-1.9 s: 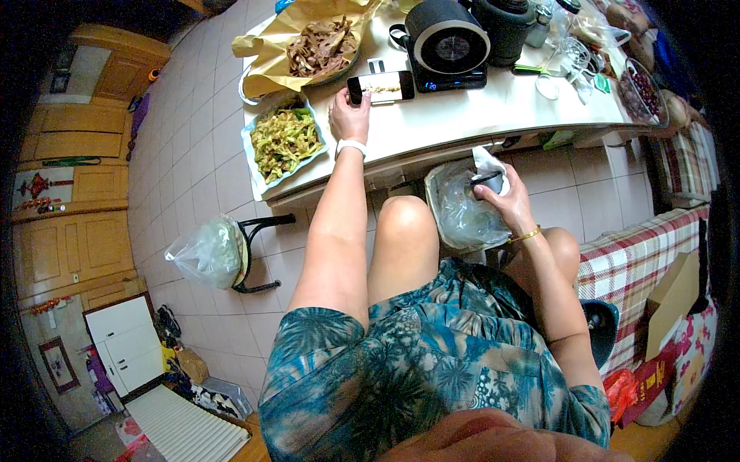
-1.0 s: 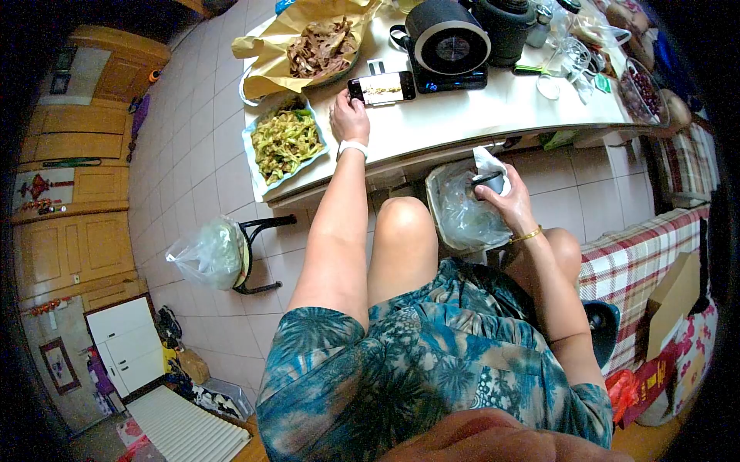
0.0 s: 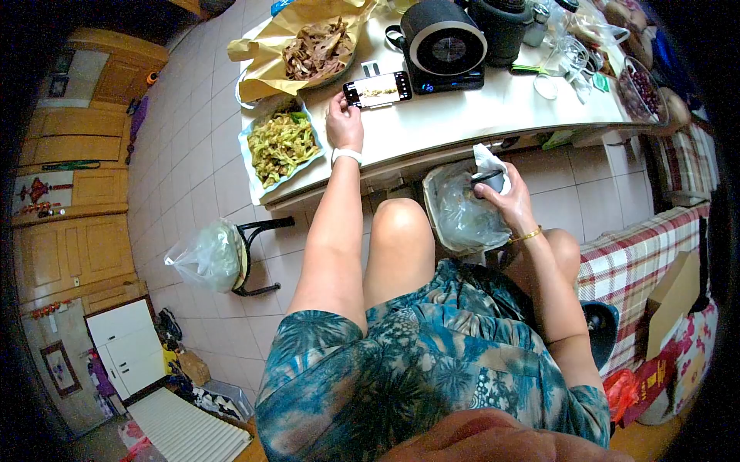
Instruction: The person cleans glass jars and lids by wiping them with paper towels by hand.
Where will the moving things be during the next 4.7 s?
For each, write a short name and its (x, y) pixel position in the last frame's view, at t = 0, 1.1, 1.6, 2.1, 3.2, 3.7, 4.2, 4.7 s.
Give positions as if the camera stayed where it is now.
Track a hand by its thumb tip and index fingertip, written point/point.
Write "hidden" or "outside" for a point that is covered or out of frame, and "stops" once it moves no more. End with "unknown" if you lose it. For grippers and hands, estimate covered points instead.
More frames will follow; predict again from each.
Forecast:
white paper towel: (487, 161) (488, 160) (500, 155) (537, 155) (552, 175) (614, 99) (627, 138) (607, 157)
black and grey jar lid: (489, 181) (489, 181) (500, 175) (526, 169) (540, 179) (585, 46) (587, 77) (580, 145)
clear glass jar: (560, 68) (560, 68) (560, 68) (560, 68) (560, 68) (560, 68) (559, 97) (532, 146)
left hand: (352, 107)/(344, 96) (359, 106)/(344, 92) (351, 106)/(331, 97) (539, 190)/(518, 145) (539, 205)/(536, 155) (577, 90)/(548, 41) (573, 118)/(561, 74) (546, 171)/(547, 124)
right hand: (478, 187)/(493, 165) (479, 187)/(494, 166) (489, 180)/(504, 161) (555, 171)/(542, 155) (533, 190)/(538, 159) (583, 61)/(582, 26) (583, 90)/(593, 64) (594, 182)/(589, 110)

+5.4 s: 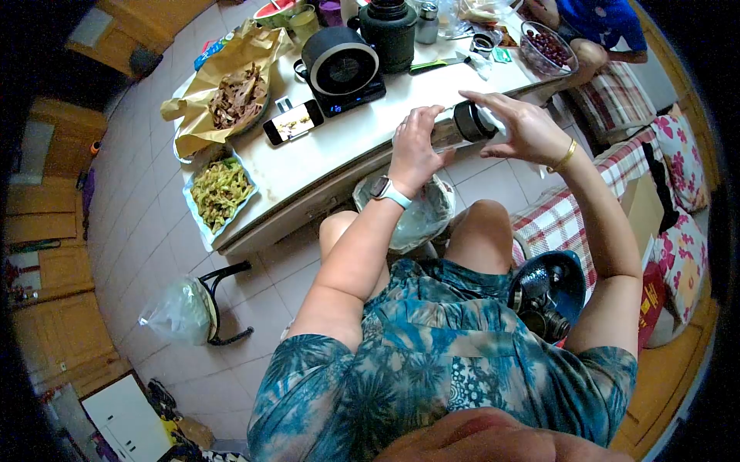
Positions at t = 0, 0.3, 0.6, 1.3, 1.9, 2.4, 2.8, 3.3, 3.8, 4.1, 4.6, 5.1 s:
white paper towel: (495, 125) (495, 128) (494, 128) (491, 49) (491, 45) (589, 202) (572, 297) (546, 301) (553, 151) (514, 57) (505, 29) (495, 6)
black and grey jar lid: (473, 120) (476, 123) (478, 127) (471, 9) (463, 10) hidden hidden hidden (458, 24) stops
clear glass jar: (439, 131) (441, 132) (442, 135) (459, 38) (456, 41) (453, 50) (450, 57) stops
clear glass jar with barcode label: (449, 17) (449, 17) (449, 17) (449, 17) (449, 17) (449, 17) (449, 17) (449, 17) (449, 17) (449, 17) (437, 22) (441, 66)
dark blue and silver jar lid: outside outside outside outside outside outside outside outside outside outside (441, 4) (458, 41)
left hand: (452, 152)/(444, 108) (455, 152)/(448, 111) (456, 156)/(450, 114) (454, 135)/(437, 106) (452, 135)/(447, 115) (447, 141)/(444, 131) (445, 158)/(445, 147) (420, 199)/(423, 189) (428, 163)/(429, 155) (439, 157)/(440, 148) (434, 158)/(436, 148) (432, 159)/(432, 149)
right hand: (479, 147)/(472, 91) (479, 152)/(474, 100) (478, 150)/(476, 104) (462, 21)/(480, 1) (458, 19)/outside (593, 185)/(591, 188) (571, 275)/(575, 269) (544, 316)/(550, 299) (550, 117)/(543, 108) (491, 22)/(500, 22) (436, 11)/(449, 4) outside

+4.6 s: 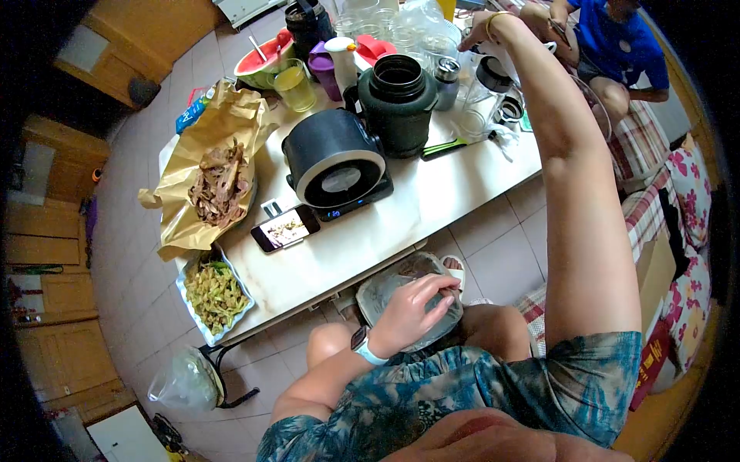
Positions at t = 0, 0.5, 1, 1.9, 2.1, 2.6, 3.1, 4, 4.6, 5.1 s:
white paper towel: (558, 84) (543, 45) (542, 386) (486, 458) (484, 437) outside (505, 331) (428, 381) (428, 397) (436, 454)
clear glass jar with barcode label: (466, 67) (478, 166) (457, 374) (426, 438) (424, 428) (395, 424) (379, 417) (395, 366) (402, 388) (397, 443)
dark blue and silver jar lid: (474, 42) (514, 139) (522, 392) (464, 461) (462, 439) (513, 452) (483, 286) (440, 231) stops
left hand: (453, 300)/(457, 284) (450, 301)/(453, 285) (456, 358)/(437, 320) (418, 436)/(422, 418) (415, 434)/(415, 415) (410, 444)/(395, 429) (412, 443)/(385, 420) (412, 399)/(387, 368) (397, 399)/(383, 391) outside/(417, 427)
right hand: (464, 49)/(479, 36) (506, 33)/(510, 10) (516, 365)/(534, 323) outside/(472, 439) (472, 442)/(466, 422) outside/(511, 409) (506, 293)/(473, 292) (454, 386)/(449, 360) (424, 399)/(425, 386) (445, 456)/(441, 444)

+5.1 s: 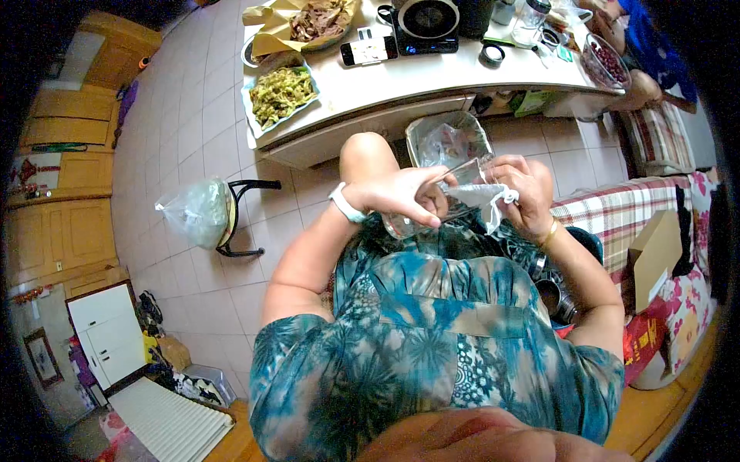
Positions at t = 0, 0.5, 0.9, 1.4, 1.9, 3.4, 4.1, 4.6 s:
white paper towel: (483, 199) (517, 128) (488, 102) (468, 132) (441, 172) (501, 165) (502, 163) (493, 114)
clear glass jar with barcode label: (439, 196) (468, 166) (469, 170) (447, 131) (400, 114) (429, 113) (402, 111) (445, 157)
left hand: (441, 228)/(459, 191) (481, 208)/(478, 163) (483, 209)/(478, 157) (465, 154)/(460, 127) (433, 140)/(422, 105) (415, 103)/(429, 91) (421, 117)/(425, 109) (448, 174)/(454, 156)
right hand: (494, 196)/(489, 186) (520, 130)/(512, 113) (522, 99)/(472, 101) (470, 158)/(477, 126) (455, 180)/(449, 142) (515, 166)/(506, 155) (517, 165)/(511, 156) (514, 118)/(506, 111)

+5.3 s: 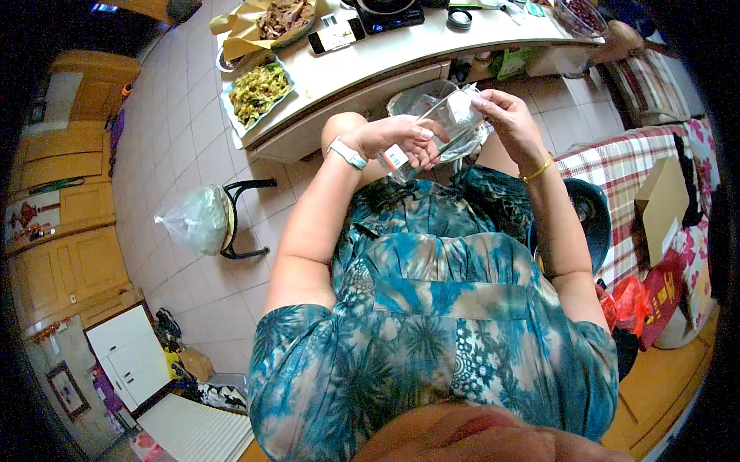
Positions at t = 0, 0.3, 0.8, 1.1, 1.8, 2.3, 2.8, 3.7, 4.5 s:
white paper towel: (462, 107) (471, 123) (462, 95) (445, 134) (458, 56) (410, 132) (456, 127) (486, 52) (482, 81)
clear glass jar with barcode label: (425, 136) (429, 147) (426, 115) (422, 97) (438, 100) (466, 98) (399, 32) (452, 3) (454, 3)
dark blue and silver jar lid: (459, 20) (459, 20) (459, 20) (459, 20) (459, 20) (459, 20) (459, 20) (486, 23) (466, 42)
left hand: (433, 138)/(448, 142) (428, 147)/(449, 156) (407, 94)/(450, 119) (398, 90)/(440, 100) (418, 96)/(462, 94) (484, 139)/(439, 67) (424, 57)/(390, 35) (468, 20)/(443, 7) (436, 38)/(467, 41)
right hand: (477, 101)/(469, 103) (500, 133)/(485, 119) (492, 105)/(491, 92) (431, 151)/(409, 131) (467, 57)/(453, 42) (459, 97)/(438, 88) (465, 81)/(461, 90) (483, 37)/(500, 28) (467, 66)/(481, 41)

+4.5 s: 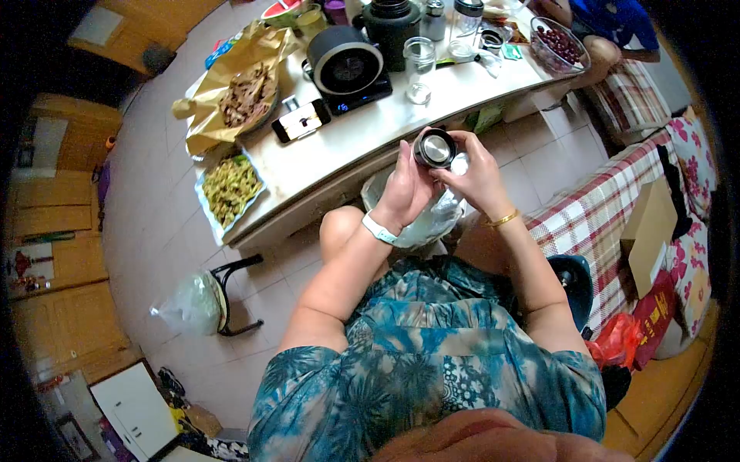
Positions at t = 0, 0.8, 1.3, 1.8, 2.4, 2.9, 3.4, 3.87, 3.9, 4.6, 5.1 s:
white paper towel: (453, 185) (403, 257) (413, 262) (419, 275) (427, 276) (426, 280) (427, 286) (472, 253) (485, 246) (485, 267) (422, 285)
dark blue and silver jar lid: (435, 149) (407, 267) (411, 271) (408, 253) (417, 261) (422, 266) (419, 264) (405, 228) (394, 232) (421, 255) (421, 253)
left hand: (402, 139)/(437, 131) (389, 224)/(418, 224) (399, 235)/(424, 229) (387, 233)/(414, 225) (405, 231)/(434, 227) (416, 232)/(438, 227) (411, 229)/(438, 233) (367, 202)/(421, 200) (364, 201)/(422, 199) (439, 250)/(402, 205) (436, 240)/(412, 211)
right hand: (437, 169)/(452, 133) (418, 267)/(408, 257) (425, 263)/(419, 254) (426, 250)/(435, 251) (433, 244)/(440, 245) (439, 247)/(451, 248) (439, 260)/(437, 254) (477, 236)/(484, 220) (491, 226)/(500, 210) (474, 256)/(475, 245) (442, 257)/(435, 232)

